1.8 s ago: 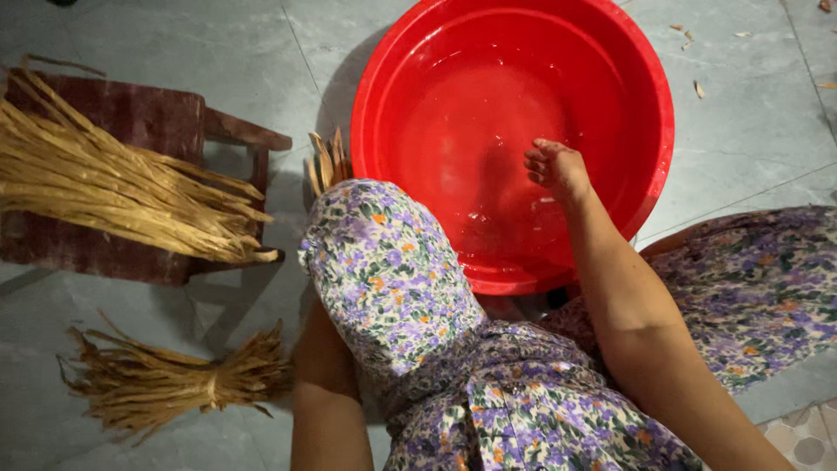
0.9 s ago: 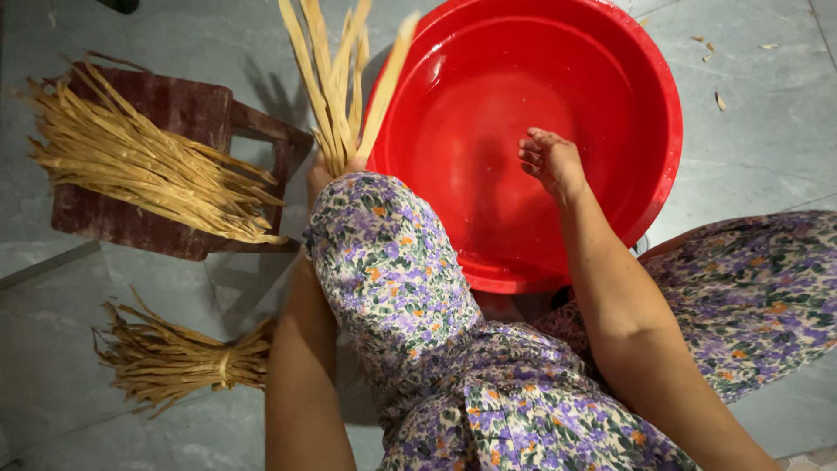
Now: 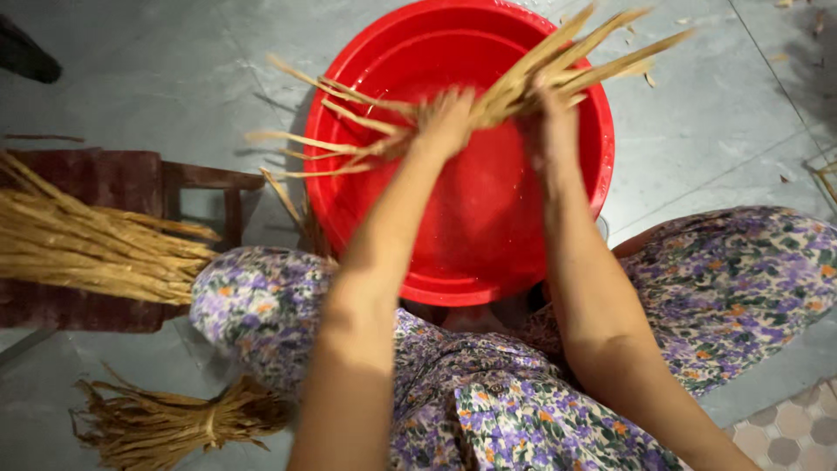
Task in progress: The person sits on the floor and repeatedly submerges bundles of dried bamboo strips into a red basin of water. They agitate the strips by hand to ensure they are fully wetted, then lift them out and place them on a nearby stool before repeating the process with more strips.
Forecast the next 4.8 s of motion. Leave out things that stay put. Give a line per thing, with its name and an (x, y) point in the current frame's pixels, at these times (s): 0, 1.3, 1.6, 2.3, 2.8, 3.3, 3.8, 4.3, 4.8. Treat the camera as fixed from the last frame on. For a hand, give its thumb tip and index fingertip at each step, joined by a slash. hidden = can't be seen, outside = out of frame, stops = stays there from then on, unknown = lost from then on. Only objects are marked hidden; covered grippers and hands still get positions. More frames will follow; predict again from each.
loose bundle of dried bamboo strips: (481, 111) (494, 124) (479, 118) (452, 121) (432, 121) (433, 125) (439, 128) (438, 130) (409, 134)
left hand: (469, 125)/(469, 94) (497, 132)/(500, 133) (491, 127)/(489, 116) (473, 128)/(478, 119) (456, 127)/(458, 122) (458, 133)/(458, 123) (458, 145)/(458, 137) (460, 151)/(461, 142) (429, 113)/(426, 107)
right hand: (540, 80)/(538, 74) (499, 97)/(496, 98) (497, 100)/(501, 86) (510, 82)/(504, 73) (552, 64)/(543, 57) (499, 94)/(494, 94) (507, 89)/(504, 90) (542, 71)/(534, 67) (521, 84)/(523, 80)

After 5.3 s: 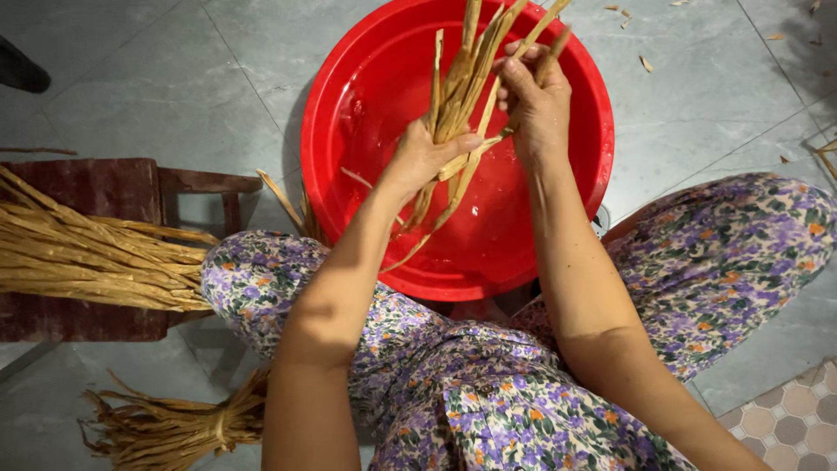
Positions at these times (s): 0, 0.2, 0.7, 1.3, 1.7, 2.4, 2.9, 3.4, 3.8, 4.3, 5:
loose bundle of dried bamboo strips: (455, 126) (444, 115) (443, 121) (422, 123) (461, 128) (448, 128) (438, 126) (445, 128) (448, 130) (417, 122) (427, 125)
left hand: (470, 136)/(464, 123) (463, 129)/(460, 120) (459, 138)/(456, 127) (438, 129)/(439, 116) (478, 145)/(471, 126) (467, 136)/(468, 122) (455, 131)/(456, 124) (459, 142)/(459, 139) (459, 142)/(459, 140) (447, 124)/(447, 120) (447, 133)/(447, 134)
right hand: (507, 63)/(512, 53) (471, 89)/(475, 81) (483, 81)/(478, 80) (598, 31)/(575, 35) (499, 61)/(474, 66) (508, 59)/(488, 60) (484, 80)/(487, 82) (533, 53)/(527, 64) (544, 48)/(528, 59) (497, 73)/(491, 69) (497, 76)/(493, 78)

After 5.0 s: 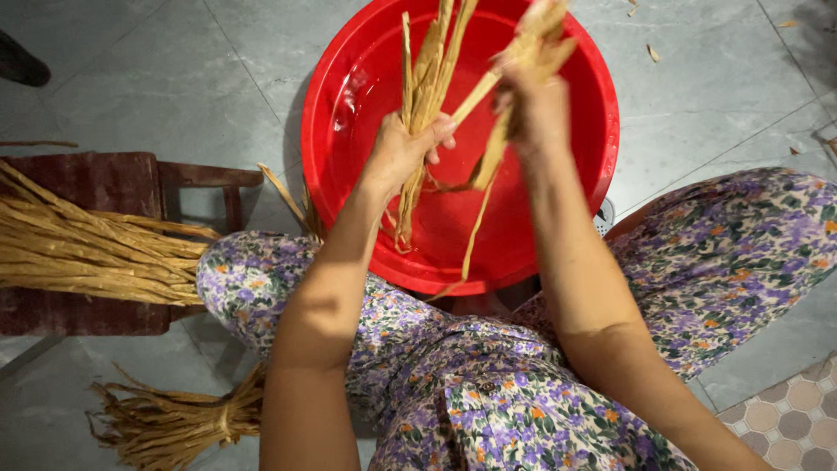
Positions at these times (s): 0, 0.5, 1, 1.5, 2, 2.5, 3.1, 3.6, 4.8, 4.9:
loose bundle of dried bamboo strips: (429, 115) (436, 114) (470, 112) (483, 112) (494, 112) (477, 119) (460, 121) (459, 121) (505, 122) (497, 127)
right hand: (500, 64)/(497, 66) (535, 42)/(526, 47) (482, 75)/(487, 74) (504, 62)/(507, 58) (535, 45)/(531, 45) (475, 77)/(477, 76) (459, 94)/(460, 85) (468, 86)/(469, 77) (532, 46)/(533, 42) (512, 61)/(512, 53)

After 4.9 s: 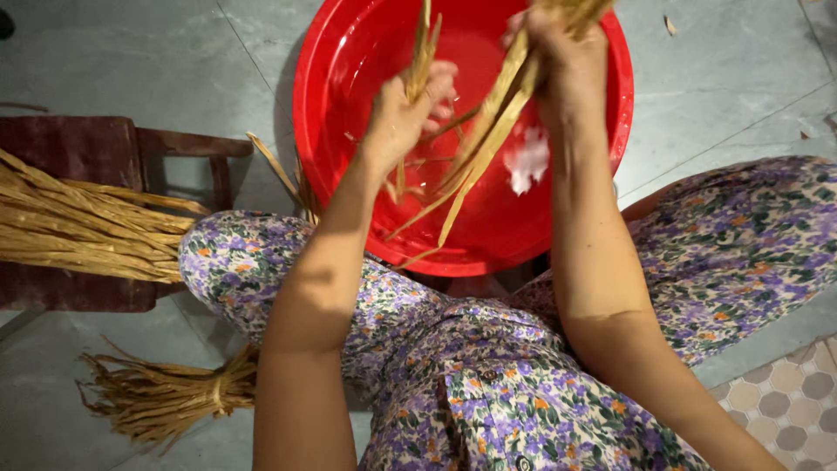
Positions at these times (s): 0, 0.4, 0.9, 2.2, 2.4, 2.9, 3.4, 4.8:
loose bundle of dried bamboo strips: (507, 98) (481, 108) (477, 104) (551, 56) (486, 118) (464, 161) (474, 138) outside
left hand: (449, 86)/(455, 78) (460, 98)/(463, 98) (457, 95)/(462, 116) (402, 90)/(373, 39) (484, 146)/(473, 94) (452, 172)/(449, 129) (465, 133)/(446, 148) outside
right hand: (529, 22)/(529, 14) (484, 52)/(489, 40) (490, 45)/(495, 32) (614, 2)/outside (521, 74)/(529, 65) (506, 133)/(502, 135) (518, 66)/(580, 60) (496, 108)/(508, 88)

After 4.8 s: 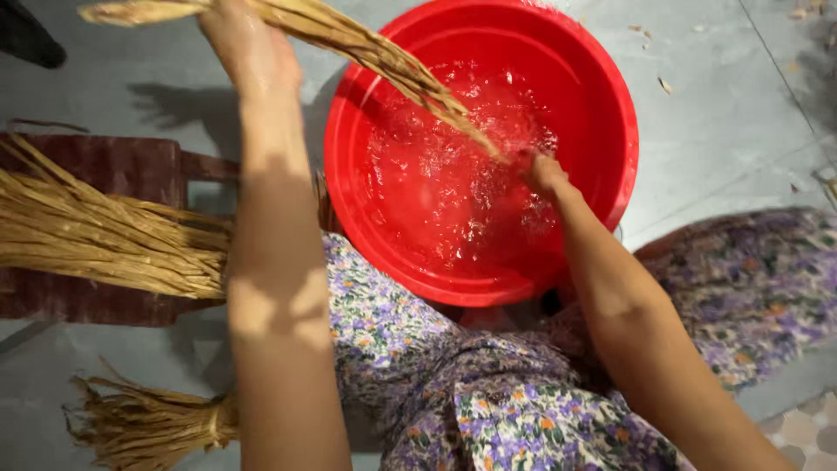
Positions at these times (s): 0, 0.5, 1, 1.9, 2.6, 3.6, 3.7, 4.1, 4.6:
loose bundle of dried bamboo strips: (327, 33) (521, 150) (487, 132) (464, 149) (421, 140) (452, 156) (468, 157) (453, 135) (454, 158)
left hand: outside (512, 158)/(548, 146) (493, 170)/(479, 149) (465, 180)/(450, 155) (419, 156)/(421, 147) (461, 176)/(462, 179) (468, 194)/(463, 193) (452, 178)/(456, 190) (438, 185)/(435, 173)
right hand: (511, 156)/(522, 139) (520, 81)/(493, 87) (487, 115)/(482, 113) (461, 113)/(449, 115) (529, 113)/(482, 135) (461, 122)/(441, 123) (465, 116)/(454, 116) (446, 128)/(443, 132) (557, 111)/(517, 118)

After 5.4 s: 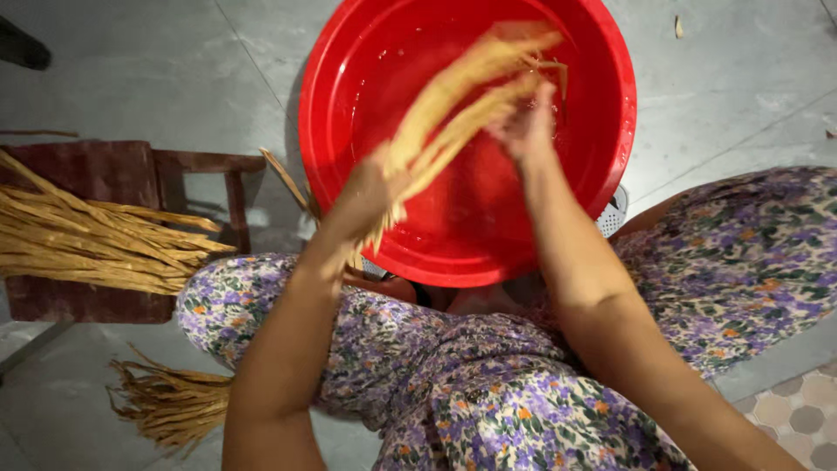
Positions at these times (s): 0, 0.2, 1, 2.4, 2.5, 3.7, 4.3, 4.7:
loose bundle of dried bamboo strips: (432, 131) (423, 111) (426, 113) (446, 118) (444, 124) (471, 92) outside (116, 209)
left hand: (412, 169)/(411, 157) (430, 154)/(432, 158) (423, 162)/(429, 172) (450, 209)/(446, 209) (458, 213)/(454, 213) (445, 138)/(430, 132) (60, 159)/(19, 170) (138, 190)/(99, 218)
right hand: (548, 70)/(504, 79) (423, 113)/(407, 118) (432, 107)/(409, 112) (445, 174)/(446, 168) (440, 177)/(444, 176) outside/(523, 2) (508, 52)/(485, 60) (496, 63)/(482, 68)

